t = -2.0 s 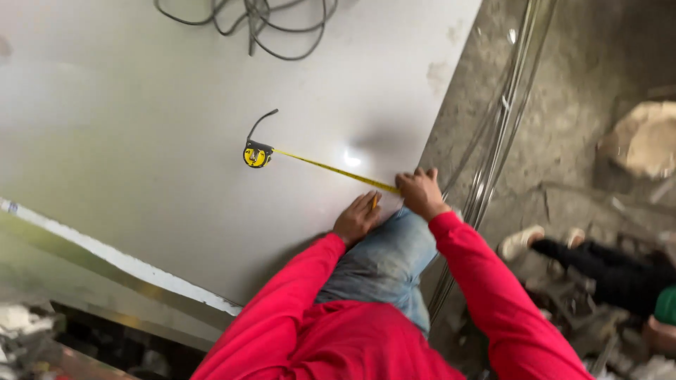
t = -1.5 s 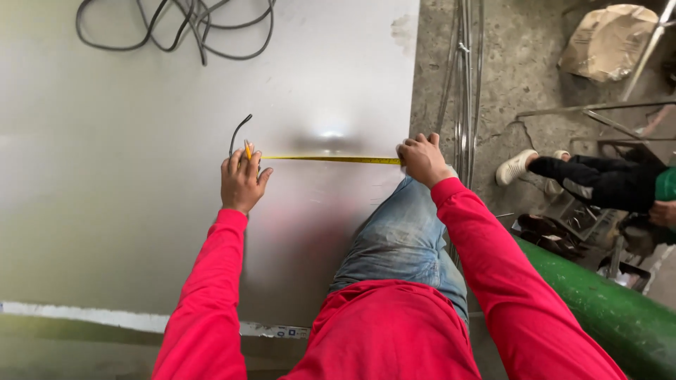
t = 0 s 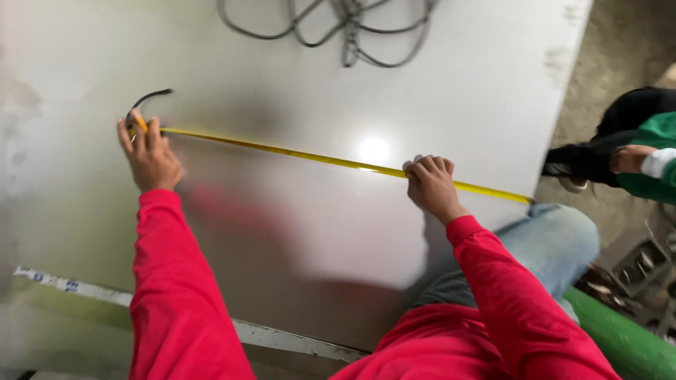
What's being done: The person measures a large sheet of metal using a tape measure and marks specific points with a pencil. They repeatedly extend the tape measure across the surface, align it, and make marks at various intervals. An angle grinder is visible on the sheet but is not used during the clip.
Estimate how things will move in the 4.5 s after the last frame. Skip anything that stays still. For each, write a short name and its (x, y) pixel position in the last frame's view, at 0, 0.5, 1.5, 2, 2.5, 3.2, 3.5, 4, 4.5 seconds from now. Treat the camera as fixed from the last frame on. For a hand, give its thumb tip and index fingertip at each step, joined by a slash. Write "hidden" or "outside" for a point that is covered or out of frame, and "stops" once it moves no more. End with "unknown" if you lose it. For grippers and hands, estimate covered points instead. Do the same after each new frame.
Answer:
yellow and black tape measure: (142, 131) (62, 113) (61, 108) (64, 112) (71, 120) stops
orange pencil: (140, 122) (66, 108) (67, 102) (74, 100) (81, 132) (123, 145) (124, 146) (123, 147) (108, 144)
left hand: (163, 135)/(156, 119) (89, 120)/(83, 102) (90, 123)/(71, 95) (92, 126)/(77, 104) (115, 130)/(92, 119) (128, 136)/(124, 124) (128, 137)/(124, 124) (127, 137)/(124, 124) (112, 136)/(108, 124)
right hand: (415, 172)/(408, 173) (262, 142)/(240, 143) (157, 163)/(153, 123) (156, 164)/(153, 122) (159, 163)/(152, 123) (157, 161)/(147, 122) (157, 159)/(144, 122) (159, 160)/(145, 122) (155, 164)/(151, 123)

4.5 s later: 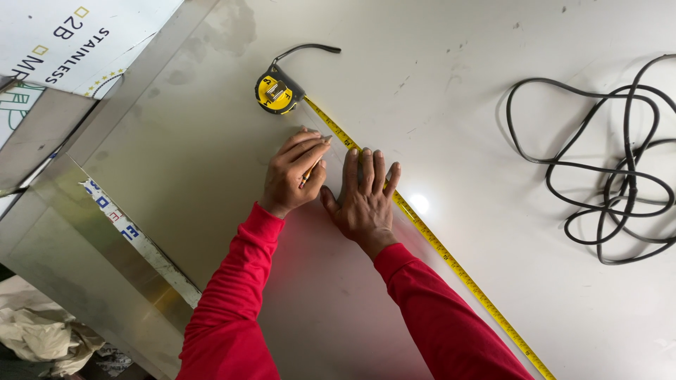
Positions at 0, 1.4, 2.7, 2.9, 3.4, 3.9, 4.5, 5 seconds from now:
yellow and black tape measure: (278, 92) (278, 92) (218, 22) (218, 31) (221, 35) (223, 34) (223, 34) (219, 29)
orange pencil: (314, 164) hidden (232, 16) (247, 49) (285, 134) (283, 128) (284, 128) (275, 137)
left hand: (322, 157)/(330, 145) (298, 161)/(283, 172) (245, 51)/(234, 24) (254, 66)/outside (296, 127)/(301, 110) (293, 122)/(296, 115) (295, 121)/(299, 113) (269, 138)/(254, 153)

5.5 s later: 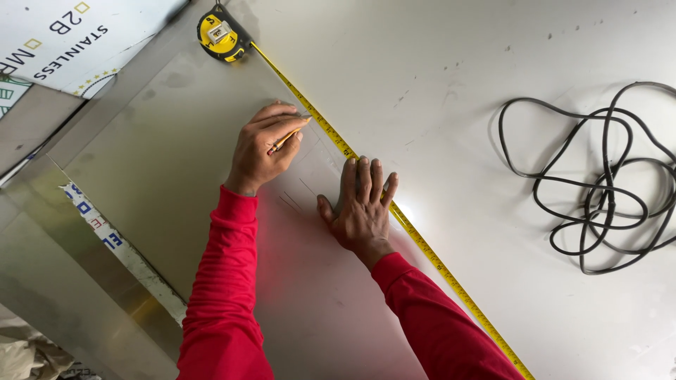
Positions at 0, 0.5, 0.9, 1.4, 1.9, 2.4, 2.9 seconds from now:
yellow and black tape measure: (223, 36) (223, 36) (227, 33) (222, 50) (280, 174) (353, 277) outside
orange pencil: (287, 136) (289, 138) (242, 32) (222, 19) (281, 155) (357, 256) (396, 354)
left hand: (299, 132)/(306, 124) (297, 130)/(306, 128) (266, 69)/(255, 38) (241, 65)/(240, 41) (300, 178)/(297, 161) (364, 274)/(368, 265) (399, 375)/(396, 360)
right hand: (316, 200)/(350, 161) (316, 200)/(349, 161) (319, 199)/(351, 161) (339, 211)/(360, 174) (422, 265)/(432, 247) outside outside

